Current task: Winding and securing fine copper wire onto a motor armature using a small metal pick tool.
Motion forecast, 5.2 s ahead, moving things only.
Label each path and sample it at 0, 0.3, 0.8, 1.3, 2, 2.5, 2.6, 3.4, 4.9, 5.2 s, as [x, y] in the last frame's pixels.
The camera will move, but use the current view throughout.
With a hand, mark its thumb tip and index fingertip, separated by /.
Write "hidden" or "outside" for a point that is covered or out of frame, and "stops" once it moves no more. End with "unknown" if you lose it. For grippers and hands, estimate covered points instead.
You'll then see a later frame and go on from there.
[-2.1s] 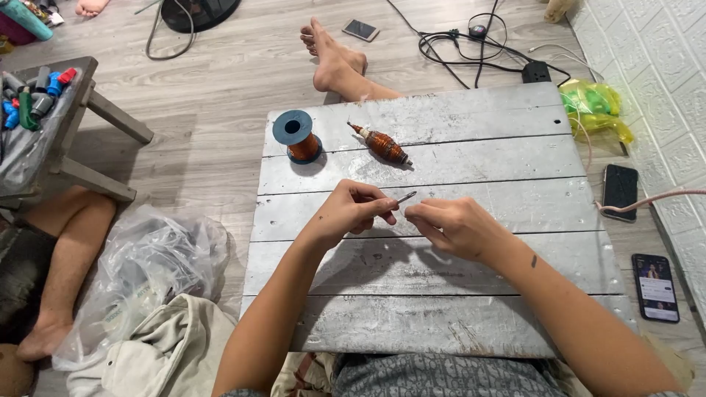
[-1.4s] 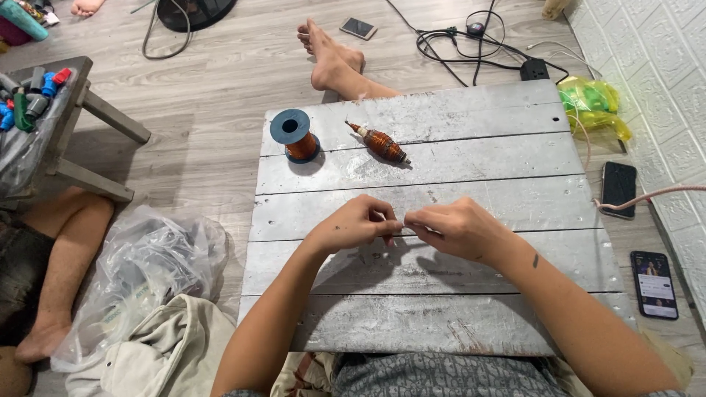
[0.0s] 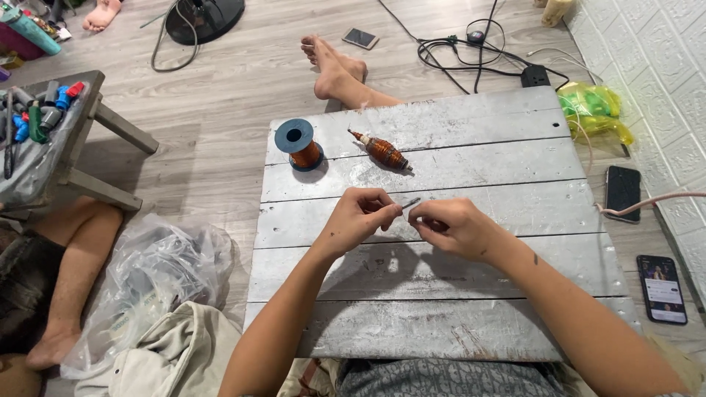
small metal pick tool: [405, 205] [415, 246] [401, 204] [406, 228] [412, 239] [403, 205] [402, 204] [414, 236] [402, 224] [398, 202]
left hand: [398, 210]/[398, 219] [404, 246]/[400, 253] [392, 209]/[393, 216] [398, 228]/[397, 237] [401, 242]/[401, 249] [393, 210]/[398, 211] [392, 209]/[396, 208] [405, 238]/[406, 238] [386, 225]/[390, 226] [381, 206]/[381, 212]
right hand: [416, 225]/[409, 221] [416, 222]/[413, 219] [410, 224]/[406, 219] [415, 222]/[410, 217] [417, 212]/[416, 212] [415, 221]/[404, 217] [415, 221]/[408, 217] [419, 208]/[414, 206] [416, 217]/[411, 215] [410, 225]/[408, 222]

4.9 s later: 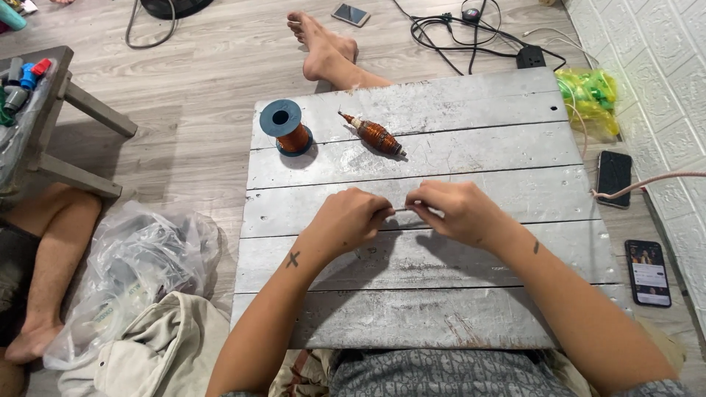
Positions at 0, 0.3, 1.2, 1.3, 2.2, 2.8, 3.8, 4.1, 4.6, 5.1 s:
small metal pick tool: [399, 210] [395, 187] [396, 189] [393, 186] [411, 230] [404, 195] [401, 202] [409, 231] [408, 210] [402, 200]
left hand: [382, 211]/[386, 212] [378, 191]/[378, 197] [387, 196]/[385, 197] [384, 194]/[382, 192] [399, 230]/[399, 233] [393, 199]/[385, 214] [397, 200]/[392, 218] [402, 229]/[398, 238] [393, 212]/[394, 232] [388, 205]/[389, 217]
right hand: [414, 203]/[409, 201] [408, 211]/[405, 207] [409, 215]/[405, 213] [408, 216]/[404, 213] [415, 201]/[409, 199] [406, 217]/[400, 210] [410, 212]/[402, 205] [414, 208]/[408, 207] [410, 207]/[406, 203] [411, 221]/[407, 220]

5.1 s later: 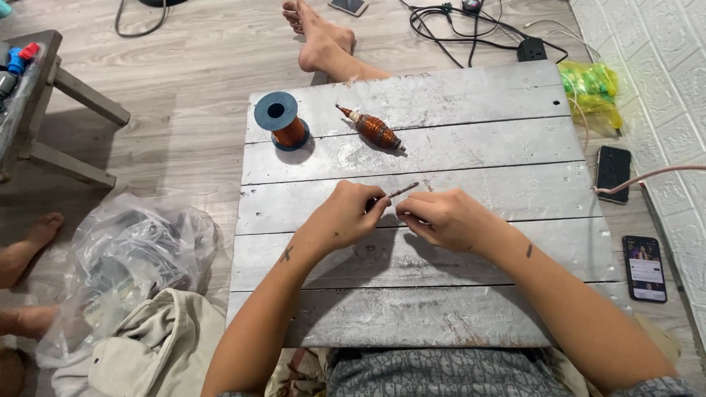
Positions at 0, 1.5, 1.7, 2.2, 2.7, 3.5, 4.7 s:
small metal pick tool: [397, 193] [399, 192] [405, 206] [403, 219] [393, 189] [402, 199] [393, 187]
left hand: [384, 199]/[385, 211] [379, 197]/[383, 204] [386, 215]/[392, 216] [386, 222]/[387, 231] [377, 195]/[376, 212] [382, 206]/[391, 221] [373, 194]/[382, 212]

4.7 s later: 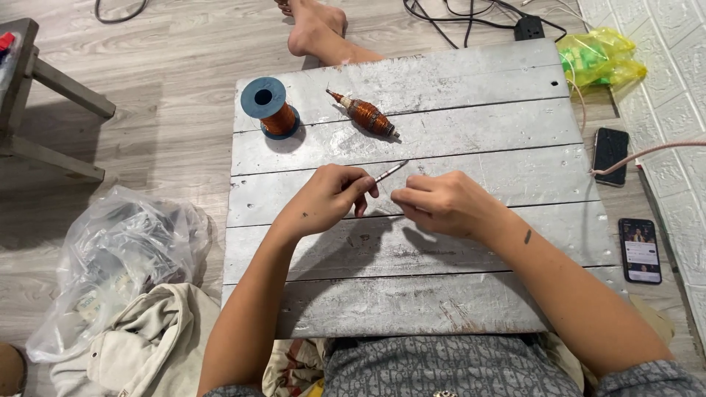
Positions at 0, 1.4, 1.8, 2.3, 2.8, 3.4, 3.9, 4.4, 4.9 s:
small metal pick tool: [387, 173] [386, 166] [393, 170] [402, 168] [410, 196] [395, 167] [407, 207] [392, 171] [383, 157]
left hand: [366, 180]/[376, 199] [371, 173]/[373, 196] [381, 184]/[383, 187] [384, 177]/[391, 182] [397, 197]/[398, 205] [379, 177]/[381, 178] [392, 205]/[394, 218] [374, 182]/[375, 178] [379, 168]/[390, 165]
right hand: [403, 197]/[399, 203] [405, 186]/[405, 189] [406, 181]/[403, 184] [412, 178]/[407, 179] [410, 181]/[405, 180] [405, 189]/[401, 189] [414, 179]/[405, 186] [400, 189]/[396, 190] [412, 171]/[403, 171]

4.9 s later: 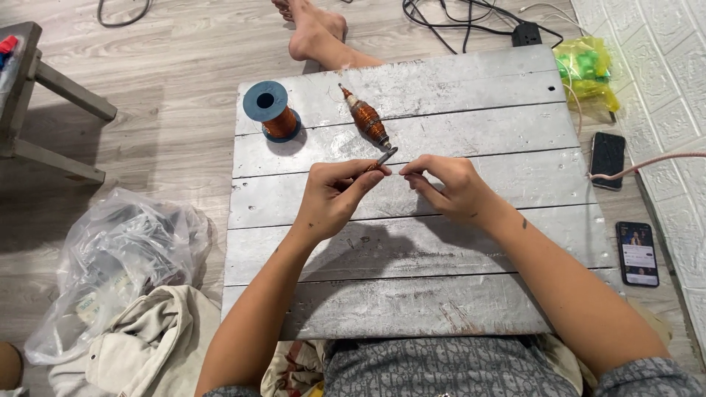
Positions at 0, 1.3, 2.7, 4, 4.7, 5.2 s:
small metal pick tool: [383, 159] [318, 202] [385, 172] [397, 215] [386, 171] [395, 197]
copper-wound motor armature: [368, 121] [369, 122] [455, 108] stops
left hand: [379, 170]/[390, 166] [313, 216]/[318, 208] [378, 180]/[379, 180] [386, 215]/[381, 224] [373, 183]/[377, 184] [385, 201]/[385, 201]
right hand: [411, 173]/[402, 172] [387, 115]/[381, 108] [389, 187]/[377, 187] [398, 184]/[397, 180] stops

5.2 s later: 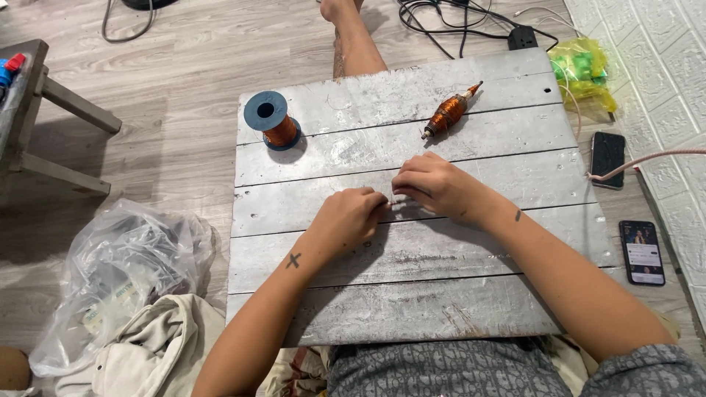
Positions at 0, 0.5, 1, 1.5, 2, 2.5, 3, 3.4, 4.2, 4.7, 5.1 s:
small metal pick tool: [394, 202] [384, 176] [393, 179] [398, 190] [392, 165] [393, 170] [390, 168] [384, 162] [204, 110] hidden hidden
left hand: [383, 206]/[383, 206] [372, 184]/[373, 189] [382, 187]/[383, 188] [383, 196]/[385, 189] [392, 172]/[393, 173] [389, 174]/[391, 174] [384, 176]/[388, 171] [379, 168]/[384, 159] [213, 117]/[216, 107] [25, 209]/[43, 203] [3, 333]/[22, 323]
right hand: [397, 189]/[397, 188] [397, 192]/[394, 190] [401, 191]/[396, 188] [402, 177]/[400, 174] [398, 178]/[398, 178] [432, 148]/[419, 109] [443, 132]/[439, 104] [440, 130]/[438, 101] [440, 129]/[441, 100] [441, 122]/[450, 97] [440, 117]/[458, 105]

